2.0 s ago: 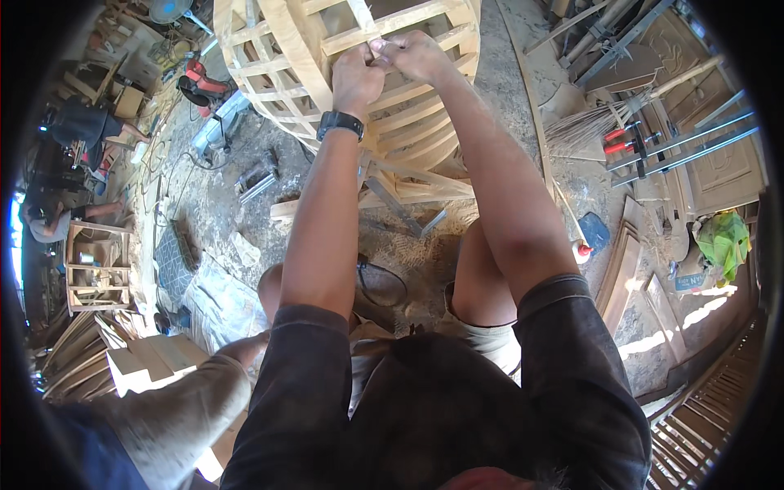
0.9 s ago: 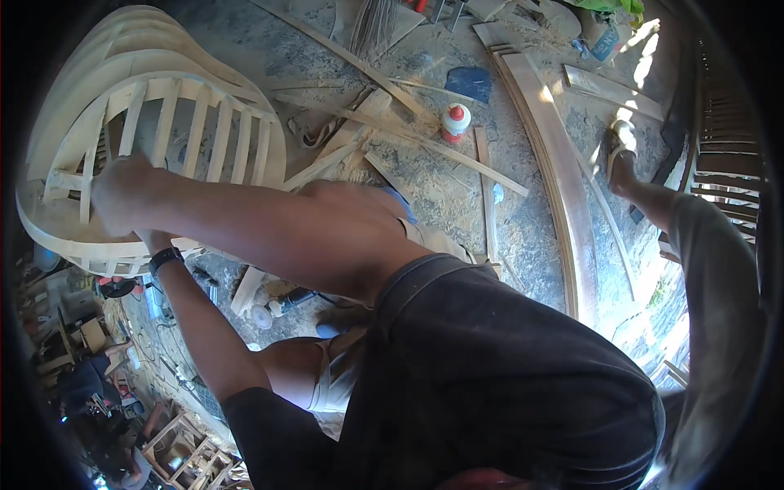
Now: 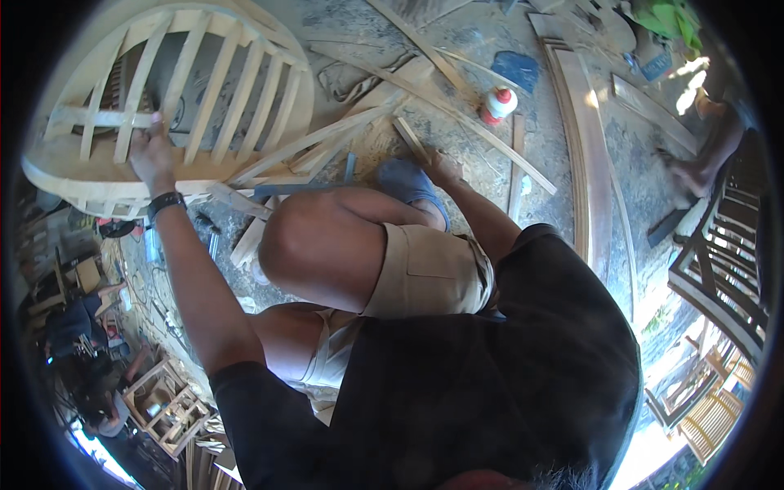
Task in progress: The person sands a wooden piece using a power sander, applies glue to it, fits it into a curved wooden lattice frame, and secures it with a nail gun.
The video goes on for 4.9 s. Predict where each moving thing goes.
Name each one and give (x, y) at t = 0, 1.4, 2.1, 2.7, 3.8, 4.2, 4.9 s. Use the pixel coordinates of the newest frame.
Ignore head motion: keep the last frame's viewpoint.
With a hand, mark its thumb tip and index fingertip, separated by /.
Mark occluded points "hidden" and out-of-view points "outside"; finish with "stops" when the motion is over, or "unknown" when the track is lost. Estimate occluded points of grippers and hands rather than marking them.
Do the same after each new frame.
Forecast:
short wooden block: (412, 141) (175, 70) (232, 96) (241, 116) (200, 123) (185, 136) (191, 123)
thin wooden slat: (105, 118) (134, 101) (113, 136) stops
left hand: (155, 115)/(153, 120) (172, 116)/(162, 113) (120, 139)/(114, 130) (133, 128)/(121, 128) (116, 168)/(100, 150) (114, 169)/(104, 151) (120, 170)/(115, 149)
right hand: (422, 161)/(429, 154) (230, 60)/(193, 56) (240, 127)/(236, 106) (236, 135)/(242, 122) (163, 166)/(174, 157) (153, 162)/(168, 151) (158, 152)/(178, 146)

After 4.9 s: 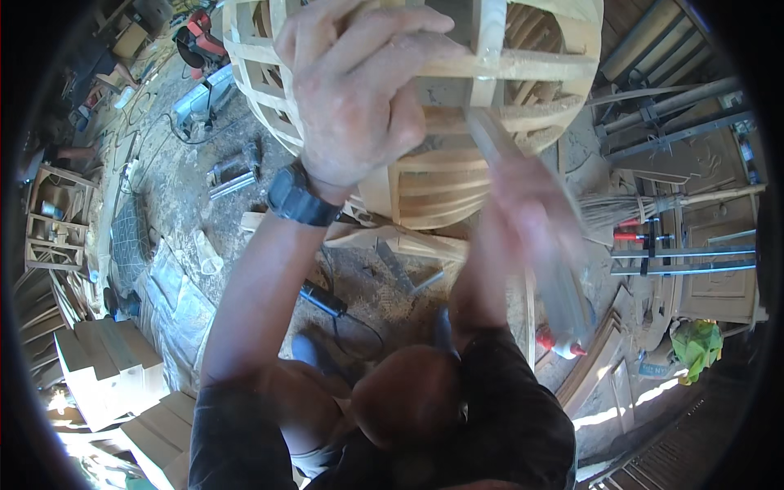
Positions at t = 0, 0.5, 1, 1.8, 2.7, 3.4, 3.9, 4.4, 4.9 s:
short wooden block: (539, 227) (583, 253) (525, 248) (497, 273) hidden hidden hidden hidden hidden
left hand: (388, 72)/(430, 50) (386, 55)/(437, 54) (387, 58)/(440, 54) (394, 76)/(437, 48) (260, 326)/(260, 322) outside (139, 483)/(152, 480) (87, 404)/(98, 405) (80, 308)/(85, 312)
right hand: (537, 235)/(522, 236) (595, 318)/(570, 291) (517, 272)/(508, 256) (483, 290)/(494, 280) (389, 384)/(395, 370) (220, 350)/(239, 348) (112, 240)/(125, 251) (103, 144)/(105, 154) (125, 106)/(126, 112)

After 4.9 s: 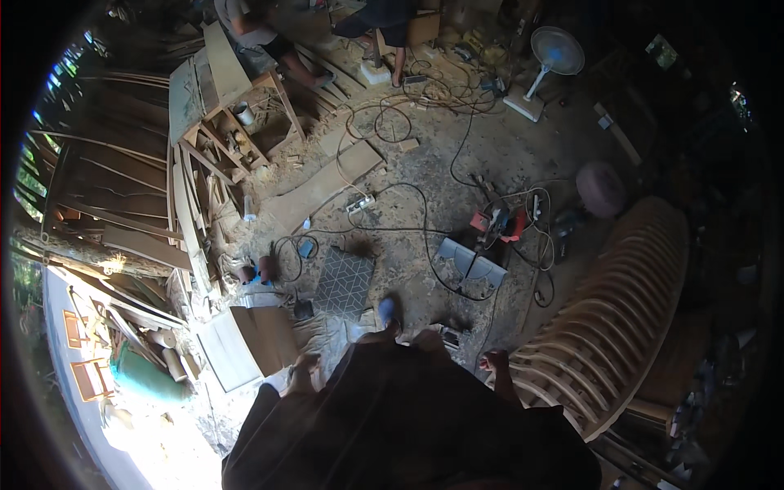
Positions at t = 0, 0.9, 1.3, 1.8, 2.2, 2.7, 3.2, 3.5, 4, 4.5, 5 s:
orange-red air hose: (383, 122) (383, 122) (383, 122) (383, 122) (373, 115) (372, 99) (409, 50) (476, 23) (435, 4) outside outside
left hand: (310, 348)/(312, 352) (325, 235)/(328, 240) (335, 145)/(333, 147) (361, 123)/(352, 126) (375, 121)/(375, 124) (387, 106)/(386, 107) (393, 20)/(389, 23) (464, 16)/(466, 13) (407, 11)/(413, 29) outside outside
right hand: (477, 350)/(475, 355) (484, 168)/(485, 174) (457, 152)/(460, 155) (442, 142)/(444, 143) (464, 166)/(467, 171) (443, 71)/(422, 68) (460, 84)/(456, 86) (414, 37)/(411, 37) outside (506, 38)/(494, 35) (424, 34)/(424, 39)

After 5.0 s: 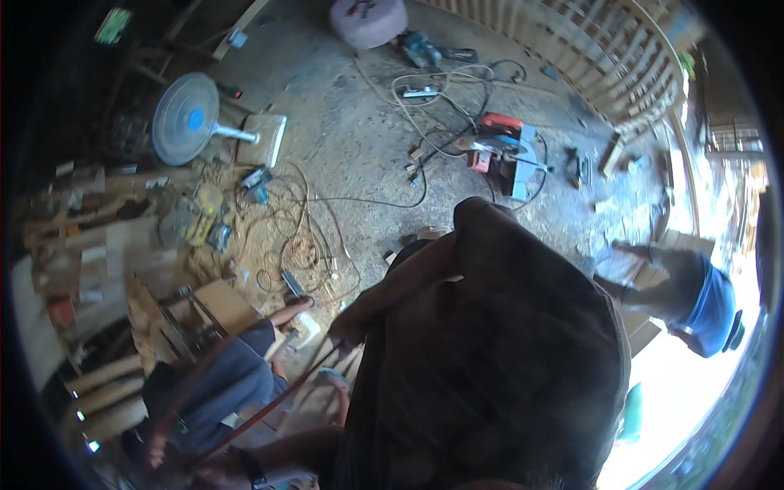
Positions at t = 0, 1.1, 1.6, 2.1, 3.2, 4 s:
orange-red air hose: (276, 402) (462, 292) (515, 320) (621, 149) (670, 103) (702, 134)
left hand: (156, 462)/(145, 434) (377, 359)/(378, 346) (219, 147)/(236, 124) outside outside (695, 118)/(692, 121)
right hand: (342, 344)/(342, 335) (514, 260)/(522, 267) (544, 317)/(547, 328) (626, 277)/(621, 281) (700, 171)/(693, 167) (700, 132)/(699, 131)

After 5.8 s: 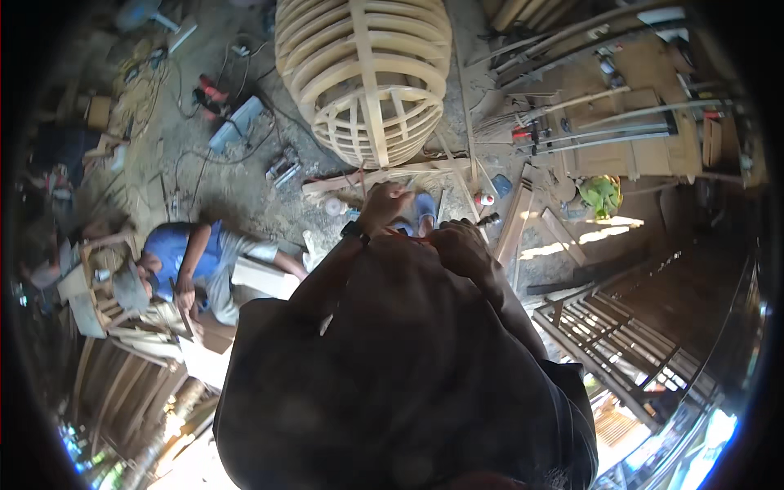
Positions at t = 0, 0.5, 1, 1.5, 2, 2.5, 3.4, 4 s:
orange-red air hose: (414, 239) (324, 223) (324, 216) (349, 195) (362, 200) (312, 227) (325, 205) (322, 196)
metal try square: hidden hidden hidden (396, 188) (395, 182) (339, 193) (325, 157) (325, 152)
left hand: (412, 194)/(403, 192) (448, 187)/(452, 201) (284, 213)/(301, 209) (324, 193)/(334, 192) (336, 179)/(340, 181) (271, 225)/(267, 220) (292, 184)/(292, 175) (294, 176)/(290, 168)
right hand: (442, 246)/(433, 243) (423, 253)/(419, 247) (405, 241)/(408, 238) (392, 195)/(397, 178) (399, 187)/(400, 179) (347, 170)/(345, 173) (348, 142)/(345, 146) (346, 140)/(342, 146)

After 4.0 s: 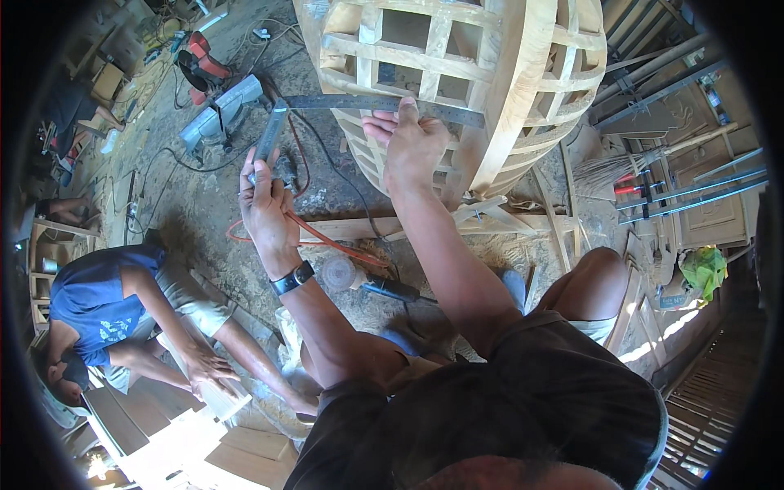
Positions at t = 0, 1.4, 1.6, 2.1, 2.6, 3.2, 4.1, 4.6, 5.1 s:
orange-red air hose: (321, 236) (367, 321) (366, 324) (366, 318) (321, 286) (282, 275) (182, 254) (184, 271) (159, 293)
metal try square: (349, 103) (546, 104) (543, 104) (537, 102) (533, 254) (522, 275) hidden hidden hidden
pneumatic nail gun: (287, 171) (287, 171) (287, 171) (287, 171) (287, 171) (287, 171) (287, 171) (255, 196) (264, 206)
left hand: (256, 163)/(256, 148) (222, 243)/(236, 239) (223, 243)/(236, 239) (230, 231)/(245, 225) (162, 273)/(180, 245) (148, 327)/(173, 307) (184, 246)/(220, 227) (182, 242)/(224, 221) (163, 295)/(190, 261)
right hand: (410, 95)/(395, 112) (570, 114)/(565, 93) (568, 110)/(558, 93) (564, 107)/(553, 92) (515, 258)/(509, 255) (478, 269)/(479, 259) (299, 219)/(299, 203) (297, 214)/(295, 201) (295, 197)/(290, 187)

